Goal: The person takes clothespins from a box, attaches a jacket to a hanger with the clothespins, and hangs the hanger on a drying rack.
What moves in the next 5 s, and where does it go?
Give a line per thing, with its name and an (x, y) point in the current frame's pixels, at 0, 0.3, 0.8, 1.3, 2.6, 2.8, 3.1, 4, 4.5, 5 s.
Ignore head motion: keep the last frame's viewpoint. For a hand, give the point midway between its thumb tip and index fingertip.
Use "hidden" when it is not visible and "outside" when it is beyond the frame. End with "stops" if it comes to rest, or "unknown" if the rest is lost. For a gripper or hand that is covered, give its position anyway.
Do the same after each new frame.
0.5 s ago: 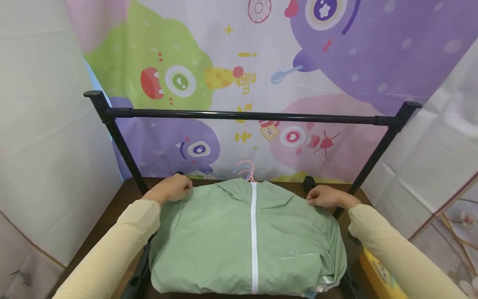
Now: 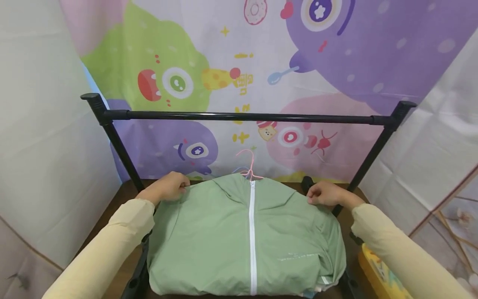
green zip jacket: (247, 238) (248, 238) (247, 236) (247, 238) (248, 243) (248, 244) (248, 245) (250, 247) (250, 245) (248, 244)
pink hanger: (251, 174) (251, 172) (252, 170) (252, 169) (253, 177) (253, 180) (253, 184) (253, 190) (252, 187) (252, 184)
left hand: (182, 185) (182, 184) (182, 187) (182, 190) (179, 201) (179, 201) (178, 204) (171, 203) stops
right hand: (302, 199) (302, 198) (304, 200) (306, 201) (312, 209) (312, 210) (312, 213) (316, 215) (329, 219) (358, 234)

